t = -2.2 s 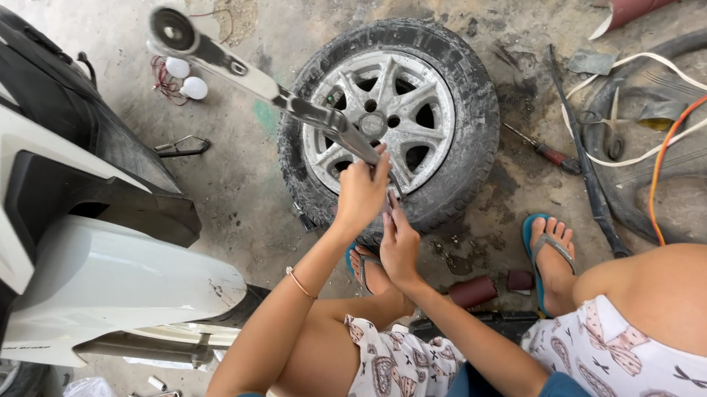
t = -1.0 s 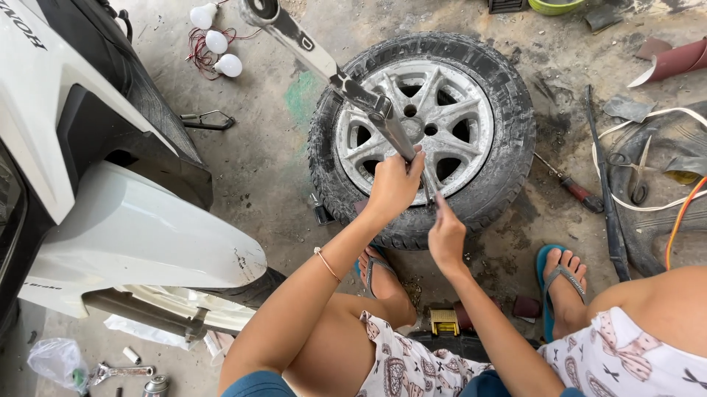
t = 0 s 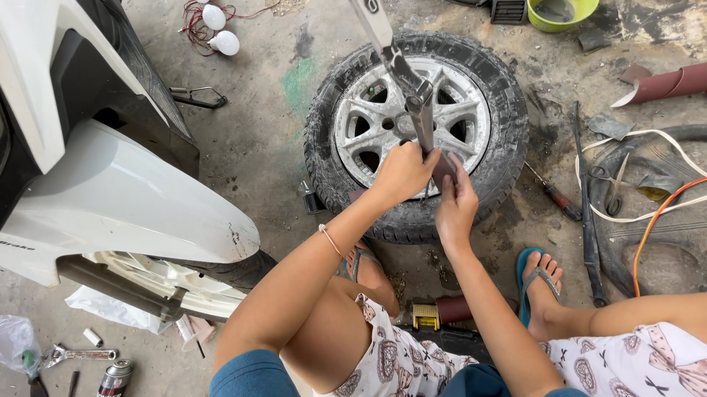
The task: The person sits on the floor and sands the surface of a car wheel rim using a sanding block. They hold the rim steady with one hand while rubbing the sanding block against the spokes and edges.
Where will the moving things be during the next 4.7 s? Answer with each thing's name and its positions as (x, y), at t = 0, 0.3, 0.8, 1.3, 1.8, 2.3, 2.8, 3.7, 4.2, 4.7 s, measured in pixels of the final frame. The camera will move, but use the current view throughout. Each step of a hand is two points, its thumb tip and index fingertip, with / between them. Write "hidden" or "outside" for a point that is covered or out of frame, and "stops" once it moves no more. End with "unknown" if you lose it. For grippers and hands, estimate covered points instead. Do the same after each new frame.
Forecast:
long metal wrench tool with pointed bar: (412, 86) (423, 82) (427, 85) (397, 82) (403, 82) (421, 89) (423, 86) (423, 92) (417, 101) (379, 98)
maroon sandpaper piece: (444, 171) (452, 180) (458, 176) (432, 173) (435, 183) (442, 181) (445, 177) (442, 180) (443, 175) (443, 170)
left hand: (437, 149)/(421, 174) (444, 148)/(427, 173) (447, 147)/(430, 172) (432, 145)/(413, 170) (435, 147)/(418, 172) (442, 151)/(426, 174) (442, 153)/(426, 176) (447, 154)/(428, 180) (452, 156)/(435, 177) (434, 142)/(430, 171)
right hand: (448, 176)/(449, 150) (458, 187)/(459, 165) (465, 180)/(470, 159) (435, 182)/(433, 161) (430, 195)/(433, 175) (437, 188)/(443, 167) (439, 182)/(444, 161) (438, 185)/(448, 161) (433, 184)/(447, 160) (445, 188)/(449, 166)

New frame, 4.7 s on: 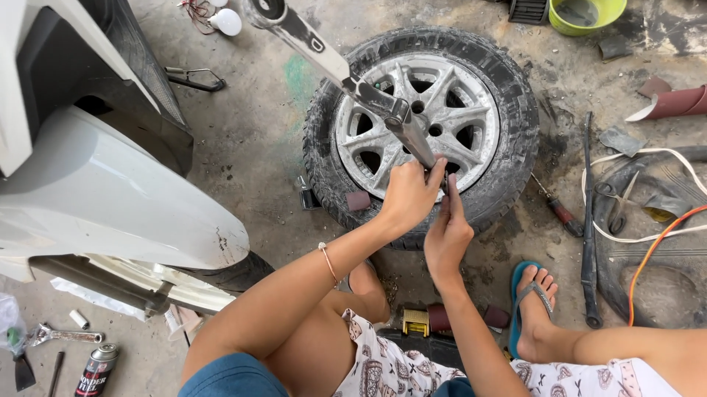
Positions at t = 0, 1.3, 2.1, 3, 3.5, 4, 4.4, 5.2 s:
long metal wrench tool with pointed bar: (387, 107) (432, 104) (385, 93) (405, 99) (445, 96) (420, 90) (425, 93) (427, 96)
maroon sandpaper piece: (449, 185) (462, 202) (436, 210) (452, 205) (460, 213) (458, 204) (458, 203) (461, 198)
left hand: (442, 159)/(435, 190) (468, 171)/(448, 197) (435, 154)/(427, 186) (450, 163)/(436, 196) (472, 170)/(454, 193) (461, 162)/(448, 188) (462, 163)/(448, 192) (463, 163)/(451, 194)
right hand: (449, 205)/(455, 182) (462, 193)/(464, 168) (442, 219)/(446, 195) (452, 217)/(456, 201) (459, 217)/(462, 204) (458, 213)/(462, 196) (456, 215)/(462, 198) (462, 209)/(470, 188)

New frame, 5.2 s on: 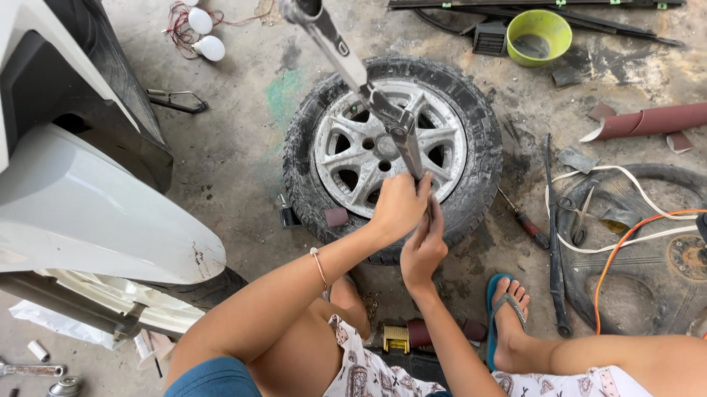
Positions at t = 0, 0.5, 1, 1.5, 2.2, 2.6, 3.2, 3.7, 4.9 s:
long metal wrench tool with pointed bar: (393, 116) (401, 119) (388, 111) (382, 108) (406, 110) (406, 101) (398, 97) (371, 94) (394, 91)
maroon sandpaper piece: (429, 210) (431, 216) (426, 214) (430, 202) (442, 196) (438, 199) (429, 209) (421, 199) (440, 185)
left hand: (428, 177)/(418, 205) (438, 182)/(422, 206) (431, 174)/(416, 202) (425, 171)/(414, 196) (435, 175)/(425, 199) (434, 167)/(424, 190) (428, 168)/(421, 190) (422, 162)/(410, 180) (431, 159)/(426, 181)
right hand: (429, 219)/(437, 200) (429, 224)/(437, 205) (424, 224)/(435, 205) (427, 211)/(442, 193) (439, 197)/(455, 179) (438, 203)/(445, 186) (429, 207)/(435, 190) (421, 200)/(427, 178) (439, 176)/(440, 160)

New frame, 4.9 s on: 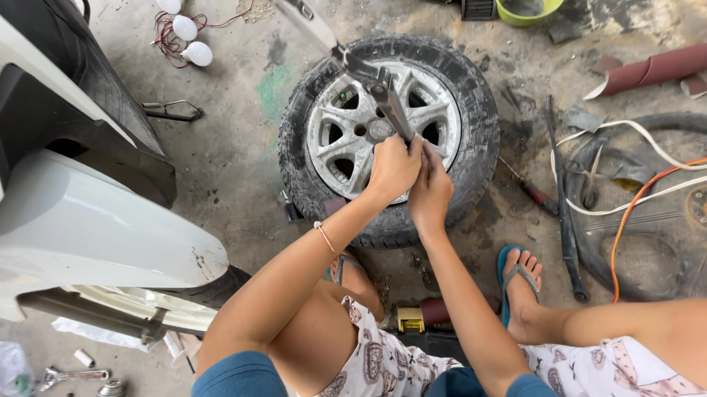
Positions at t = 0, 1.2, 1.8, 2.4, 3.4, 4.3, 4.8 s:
long metal wrench tool with pointed bar: (370, 75) (382, 71) (394, 59) (354, 59) (341, 86) (367, 68) (347, 71)
maroon sandpaper piece: (424, 165) (434, 156) (438, 172) (431, 166) (443, 184) (427, 165) (414, 166)
left hand: (415, 140)/(413, 163) (426, 137)/(422, 161) (429, 136)/(425, 159) (411, 132)/(406, 143) (415, 150)/(414, 149) (418, 136)/(415, 163) (402, 132)/(399, 160)
right hand: (421, 157)/(422, 140) (438, 151)/(435, 137) (441, 167)/(441, 148) (450, 162)/(449, 149) (465, 183)/(453, 176) (426, 162)/(426, 145) (409, 162)/(411, 147)

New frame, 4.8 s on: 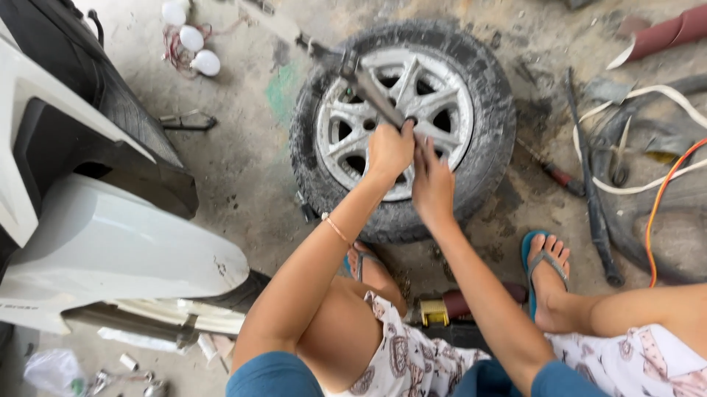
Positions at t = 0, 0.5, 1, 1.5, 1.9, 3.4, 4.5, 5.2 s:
long metal wrench tool with pointed bar: (345, 66) (359, 58) (394, 62) (404, 60) (399, 95) (445, 50) (357, 85) (353, 69)
maroon sandpaper piece: (421, 158) (427, 146) (444, 150) (429, 148) (421, 151) (527, 117) (434, 138) (437, 111)
left hand: (407, 124)/(406, 152) (415, 124)/(414, 151) (453, 124)/(444, 107) (397, 74)/(432, 93) (373, 67)/(417, 122) (492, 60)/(451, 101) (359, 56)/(399, 86) (367, 45)/(405, 82)
right hand: (416, 154)/(417, 138) (426, 138)/(424, 134) (442, 152)/(436, 139) (429, 158)/(423, 136) (426, 153)/(416, 133) (567, 118)/(546, 107) (423, 141)/(413, 109) (441, 125)/(438, 96)

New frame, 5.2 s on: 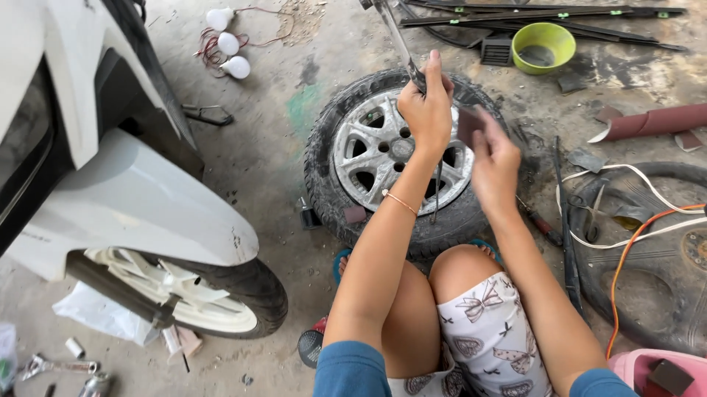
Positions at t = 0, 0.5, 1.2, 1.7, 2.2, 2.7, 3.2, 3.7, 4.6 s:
long metal wrench tool with pointed bar: (416, 75) (444, 75) (436, 72) (452, 75) (443, 80) (474, 88) (485, 81) (499, 98) (541, 107)
maroon sandpaper piece: (470, 127) (474, 139) (460, 176) (469, 171) (464, 171) (469, 155) (478, 144) (474, 164) (506, 165)
left hand: (435, 58)/(454, 94) (466, 60)/(477, 93) (463, 69)/(468, 98) (483, 73)/(481, 102) (468, 71)/(477, 95) (512, 73)/(486, 99) (541, 81)/(488, 101) (542, 85)/(500, 120) (538, 120)/(525, 103)
right hand: (472, 138)/(471, 115) (472, 147)/(465, 123) (464, 177)/(459, 186) (477, 169)/(462, 160) (471, 166)/(466, 154) (473, 148)/(467, 124) (486, 153)/(473, 145) (469, 164)/(465, 156) (500, 151)/(489, 163)

